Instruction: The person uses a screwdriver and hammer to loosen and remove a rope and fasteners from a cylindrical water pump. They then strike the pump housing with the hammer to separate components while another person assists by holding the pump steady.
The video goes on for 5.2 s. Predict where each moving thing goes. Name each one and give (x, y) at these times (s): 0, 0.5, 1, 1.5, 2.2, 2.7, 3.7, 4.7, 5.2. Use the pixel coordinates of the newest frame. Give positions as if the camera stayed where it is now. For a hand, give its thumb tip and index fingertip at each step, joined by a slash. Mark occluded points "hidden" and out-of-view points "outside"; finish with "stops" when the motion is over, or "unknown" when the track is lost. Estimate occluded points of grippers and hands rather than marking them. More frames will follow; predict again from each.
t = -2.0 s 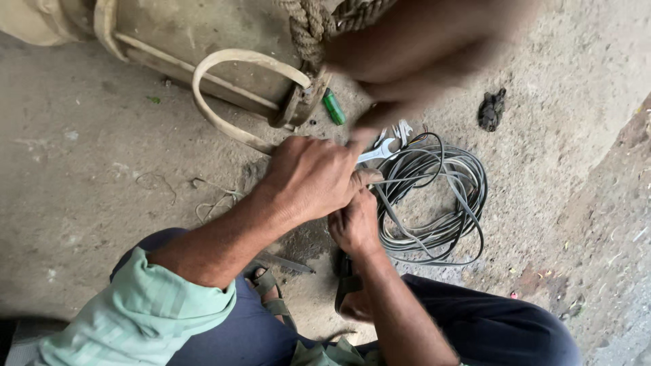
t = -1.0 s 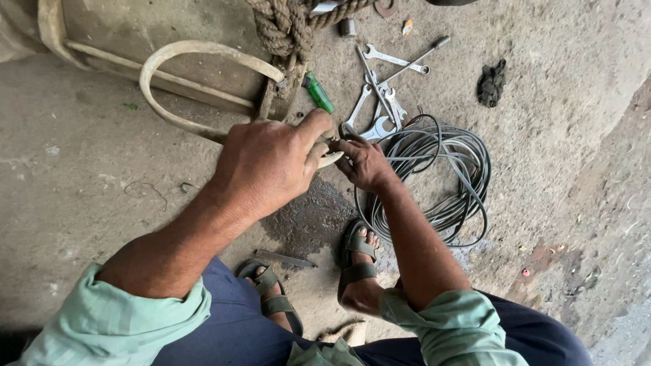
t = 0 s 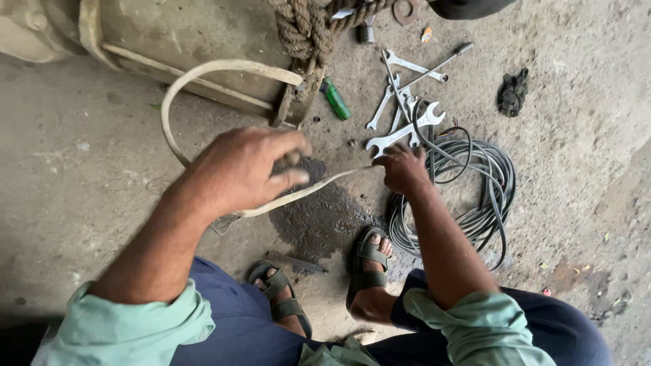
flat beige power cable: (185, 163) (245, 238) (327, 120) (173, 259) (332, 101) (329, 100) (322, 105) (320, 123) (314, 121)
green-handled screwdriver: (333, 98) (325, 94) (380, 134) (308, 96) (254, 78) (279, 42) (297, 63) (361, 155) hidden
left hand: (305, 180)/(303, 155) (283, 117)/(275, 110) (320, 141)/(317, 125) (163, 4)/outside (338, 144)/(334, 140) (328, 148)/(325, 130) (341, 144)/(335, 118) (322, 153)/(316, 113) (325, 135)/(311, 130)
right hand: (387, 166)/(376, 160) (320, 119)/(319, 103) (404, 142)/(413, 130) (357, 103)/(351, 82) (348, 68)/(325, 73) (340, 60)/(329, 54) (338, 75)/(327, 36) (355, 151)/(343, 117) (349, 99)/(342, 90)

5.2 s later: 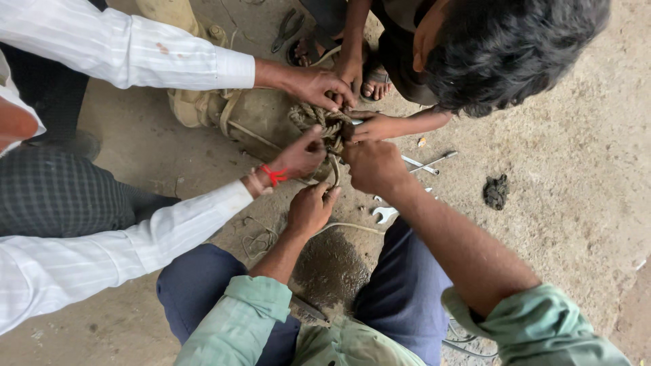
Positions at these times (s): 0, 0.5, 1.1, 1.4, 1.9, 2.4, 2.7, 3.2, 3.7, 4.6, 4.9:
flat beige power cable: (335, 175) (307, 218) stops
green-handled screwdriver: hidden hidden (353, 174) (354, 186) (343, 176) (365, 173) (367, 160) (357, 160) (347, 160) (361, 177) (362, 174)
left hand: (341, 189)/(332, 187) (319, 171)/(309, 164) (325, 159)/(329, 156) (322, 144)/(317, 158) (315, 173)/(302, 149) (323, 172)/(313, 156) (324, 173)/(314, 164) (324, 174)/(307, 144) (323, 188)/(316, 183) (319, 174)/(317, 146) (316, 175)/(324, 143)
right hand: (358, 166)/(355, 162) (338, 152)/(345, 153) (356, 191)/(354, 173) (356, 205)/(354, 181) (341, 190)/(341, 175) (365, 181)/(364, 173) (361, 165)/(365, 162) (354, 154)/(352, 152) (367, 174)/(361, 163) (370, 197)/(361, 176) (373, 191)/(363, 172)

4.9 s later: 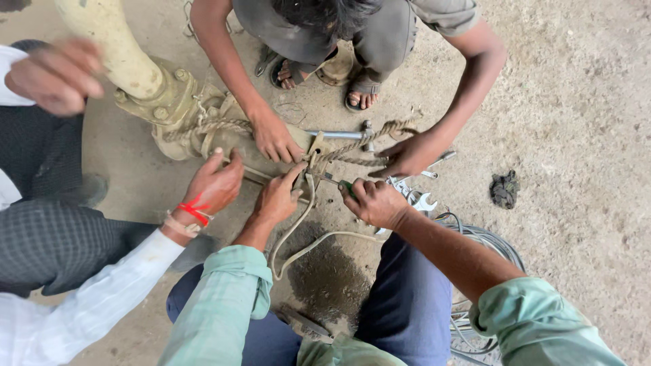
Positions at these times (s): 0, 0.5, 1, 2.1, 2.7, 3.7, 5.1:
green-handled screwdriver: (344, 186) (347, 185) (350, 177) (349, 175) (355, 176) (349, 178) (362, 170)
left hand: (300, 190)/(305, 158) (306, 183)/(306, 161) (307, 180)/(307, 158) (308, 183)/(305, 160) (305, 186)/(308, 164) (303, 184)/(301, 167) (308, 178)/(295, 171)
right hand: (357, 201)/(344, 184) (358, 200)/(344, 182) (365, 188)/(345, 174) (363, 185)/(351, 176) (354, 183)/(359, 175) (342, 186)/(350, 176) (361, 180)/(365, 169)

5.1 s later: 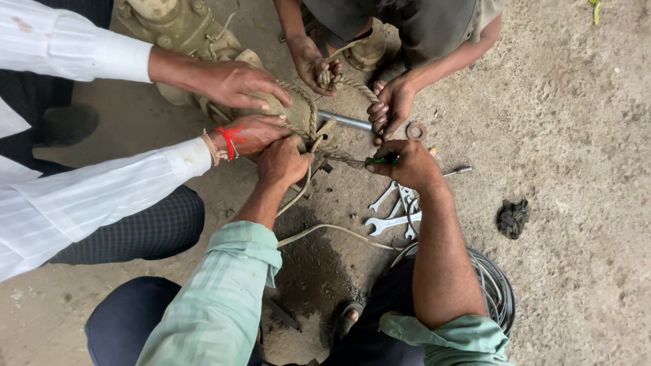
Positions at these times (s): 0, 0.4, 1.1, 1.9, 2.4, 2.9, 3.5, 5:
flat beige power cable: (290, 203) (290, 203) (290, 203) (290, 203) (290, 203) (290, 203) (290, 203) (273, 212)
green-handled screwdriver: (372, 161) (362, 162) (348, 167) (346, 178) (344, 177) (334, 169) (332, 184) (333, 224)
left hand: (312, 158)/(301, 148) (306, 157)/(300, 147) (300, 172)/(295, 150) (303, 182)/(296, 164) (309, 185)/(300, 180) (312, 177)/(291, 161) (312, 170)/(285, 162) (298, 168)/(291, 156)
right hand: (369, 171)/(376, 161) (357, 171)/(364, 162) (348, 175)/(355, 166) (344, 190)/(354, 183) (342, 190)/(347, 180) (329, 182)/(339, 165) (326, 196)/(339, 180) (270, 219)/(276, 206)

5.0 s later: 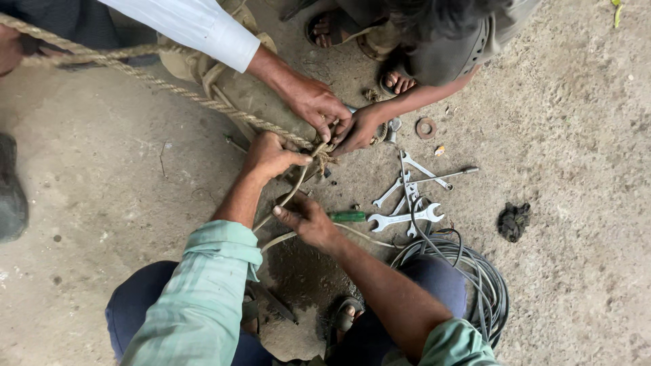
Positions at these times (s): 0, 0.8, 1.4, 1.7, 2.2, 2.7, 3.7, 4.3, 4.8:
flat beige power cable: (283, 204) (371, 222) (348, 172) (348, 172) (349, 165) (346, 165) (349, 187) (345, 211) (334, 229)
left hand: (305, 157)/(298, 144) (298, 169)/(307, 148) (310, 163)/(310, 144) (303, 156)/(303, 153) (306, 160)/(299, 143) (302, 173)/(299, 156) (319, 207)/(322, 198) (274, 209)/(267, 181) (282, 209)/(277, 175)
right hand: (275, 210)/(281, 195) (347, 172)/(350, 179) (348, 175)/(357, 184) (347, 172)/(354, 173) (351, 166)/(359, 170) (351, 164)/(356, 157) (339, 182)/(350, 175) (334, 197)/(341, 183) (374, 151)/(375, 154)

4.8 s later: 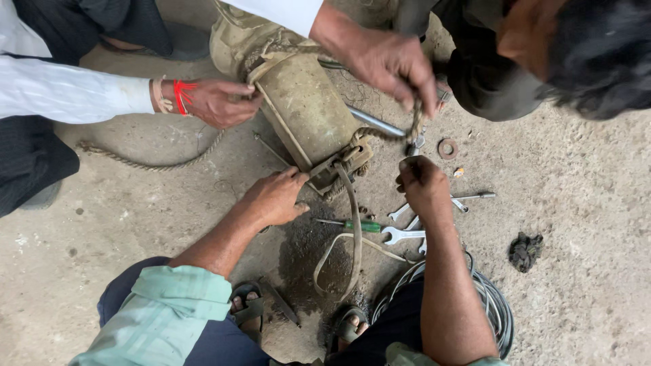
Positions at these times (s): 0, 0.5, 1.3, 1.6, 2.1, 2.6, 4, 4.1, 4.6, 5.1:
steel-handled ball-peen hammer: (380, 124) (380, 124) (380, 124) (380, 124) (380, 124) (380, 124) (417, 148) (436, 156) (398, 169) (507, 194)
twisted brown rope: (381, 134) (381, 134) (381, 134) (381, 134) (381, 134) (381, 134) (381, 134) (381, 134) (323, 75) (458, 134)
left hand: (304, 211)/(303, 177) (308, 219)/(307, 168) (313, 225)/(310, 177) (319, 222)/(317, 168) (307, 224)/(314, 167) (319, 216)/(320, 158) (317, 177)/(312, 140) (320, 175)/(314, 138) (294, 136)/(302, 105) (301, 153)/(312, 113)
right hand: (401, 165)/(401, 167) (389, 166)/(391, 165) (347, 165)/(350, 164) (342, 166)/(347, 163) (400, 136)/(405, 137) (427, 142)/(427, 153) (428, 136)/(428, 138) (447, 144)/(443, 144) (400, 211)/(407, 176) (544, 167)/(537, 172)

